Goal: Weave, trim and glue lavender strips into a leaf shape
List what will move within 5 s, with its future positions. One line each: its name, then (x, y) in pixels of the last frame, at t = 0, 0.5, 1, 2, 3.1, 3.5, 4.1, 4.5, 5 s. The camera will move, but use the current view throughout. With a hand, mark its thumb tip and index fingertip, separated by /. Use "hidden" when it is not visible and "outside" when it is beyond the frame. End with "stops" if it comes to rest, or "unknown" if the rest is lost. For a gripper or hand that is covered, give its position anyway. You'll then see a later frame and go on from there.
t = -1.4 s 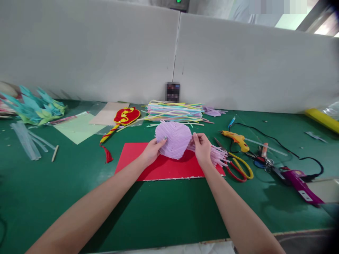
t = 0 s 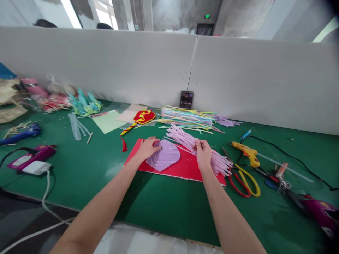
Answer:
lavender woven leaf: (164, 155) (166, 152) (169, 147) (168, 147) (168, 148) (168, 149) (169, 153) stops
bundle of lavender strips: (195, 147) (195, 147) (195, 147) (195, 147) (194, 146) (197, 129) (183, 135) (178, 134) (177, 129)
single lavender strip: (183, 147) (188, 152) hidden hidden hidden hidden hidden hidden hidden
left hand: (161, 148)/(161, 143) (160, 143)/(159, 135) (160, 140)/(158, 134) (158, 138)/(161, 135) (159, 138)/(161, 136) (160, 138)/(162, 137) (162, 140)/(165, 139) stops
right hand: (198, 139)/(196, 144) (196, 140)/(195, 144) (187, 146)/(186, 148) (210, 142)/(205, 146) (194, 153)/(197, 136) (204, 139)/(204, 132) (186, 138)/(180, 132) (183, 135)/(176, 132) (181, 134)/(181, 123)

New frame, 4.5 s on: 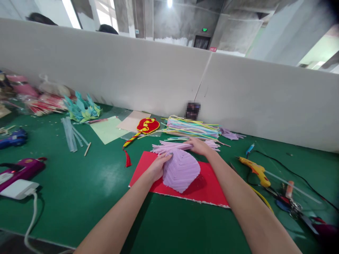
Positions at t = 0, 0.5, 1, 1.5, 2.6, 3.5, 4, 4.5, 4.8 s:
lavender woven leaf: (181, 170) (181, 169) (181, 167) (179, 157) (183, 133) (205, 143) (207, 158) (193, 142) (190, 143)
bundle of lavender strips: (185, 147) (185, 141) (214, 145) stops
red and yellow scissors: (260, 195) (260, 195) (260, 195) (244, 184) (256, 195) (224, 161) (239, 168) (233, 164) (232, 164)
left hand: (173, 155)/(175, 153) (173, 155)/(175, 152) (166, 149)/(178, 153) (172, 155)/(175, 152) (179, 133)/(179, 128) (203, 155)/(206, 141) (199, 156)/(198, 146) (185, 140)/(189, 135) (171, 135)/(185, 135)
right hand: (191, 148)/(182, 144) (189, 147)/(188, 135) (193, 166)/(190, 161) (237, 184)/(236, 179) (250, 200)/(258, 205) (211, 159)/(203, 153) (230, 157)/(212, 148) (229, 156)/(216, 163) (227, 156)/(216, 164)

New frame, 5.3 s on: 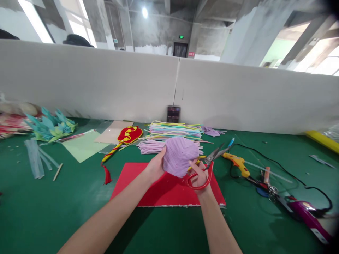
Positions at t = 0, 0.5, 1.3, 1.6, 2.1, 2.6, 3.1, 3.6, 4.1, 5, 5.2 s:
lavender woven leaf: (180, 156) (175, 155) (164, 142) (172, 146) (163, 139) (168, 144) stops
red and yellow scissors: (204, 167) (201, 169) (192, 169) (188, 169) (183, 169) stops
left hand: (167, 146)/(174, 145) (182, 157)/(181, 156) (155, 139)/(160, 136) (171, 150)/(171, 143) (161, 141)/(162, 137) (168, 145)/(167, 142) stops
right hand: (191, 162)/(195, 162) (185, 166)/(189, 168) unknown

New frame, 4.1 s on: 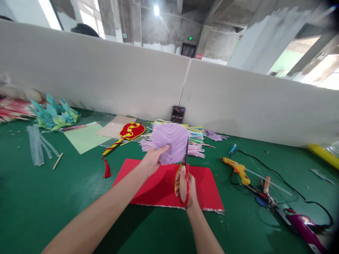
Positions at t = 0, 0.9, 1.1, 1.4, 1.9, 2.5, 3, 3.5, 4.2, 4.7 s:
left hand: (172, 146)/(170, 141) (173, 147)/(171, 142) (172, 146)/(170, 140) (172, 147)/(171, 142) (162, 138)/(166, 137) (163, 138)/(166, 136) (164, 140)/(166, 136) (164, 139)/(166, 136) (164, 139)/(166, 135) (168, 143)/(170, 140)
right hand: (183, 166)/(178, 180) (183, 166)/(179, 178) (183, 167)/(178, 177) (184, 166)/(178, 177) (180, 168)/(174, 177) (177, 169)/(174, 179) (178, 168)/(174, 180) (178, 169)/(174, 182) (177, 170)/(176, 183) (182, 168)/(176, 177)

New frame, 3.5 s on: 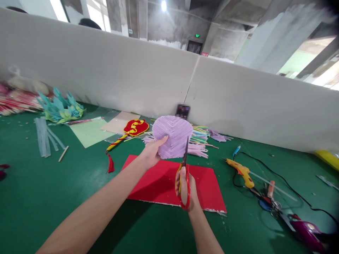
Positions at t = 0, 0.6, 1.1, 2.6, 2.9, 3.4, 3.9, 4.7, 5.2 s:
lavender woven leaf: (172, 136) (172, 135) (176, 140) (176, 140) (176, 140) (180, 145) (180, 145) (178, 144) (182, 148)
red and yellow scissors: (184, 172) (185, 171) (187, 171) (188, 171) (188, 171) (191, 172) stops
left hand: (169, 137)/(171, 134) (168, 137)/(171, 133) (172, 141)/(174, 138) (172, 141)/(174, 138) (173, 142)/(175, 138) (177, 146)/(178, 143) (176, 146)/(179, 144) (176, 146)/(177, 144) (180, 150)/(181, 147)
right hand: (182, 167)/(177, 180) (181, 168)/(179, 182) (185, 166)/(179, 176) (184, 168)/(182, 181) (187, 167)/(180, 177) (190, 167)/(182, 176) (189, 166)/(184, 179) (189, 166)/(183, 178) (192, 166)/(183, 176)

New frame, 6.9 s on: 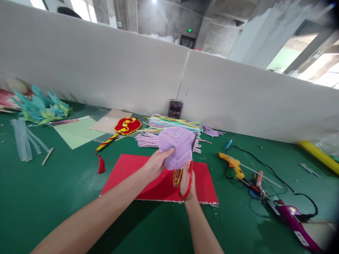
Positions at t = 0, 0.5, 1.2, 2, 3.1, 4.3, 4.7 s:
lavender woven leaf: (176, 147) (170, 140) (177, 157) (163, 129) (171, 136) (170, 138) (167, 134)
red and yellow scissors: (187, 170) (182, 167) (205, 168) (174, 168) (178, 168) (179, 168) (180, 166)
left hand: (175, 149)/(176, 147) (168, 140)/(168, 137) (173, 148)/(175, 136) (157, 133)/(158, 127) (165, 140)/(167, 134) (167, 141)/(167, 136) (162, 139)/(164, 134)
right hand: (186, 160)/(178, 174) (184, 161)/(174, 170) (191, 159)/(190, 153) (169, 165)/(162, 171) (178, 163)/(169, 173) (180, 162)/(172, 177) (179, 162)/(172, 174)

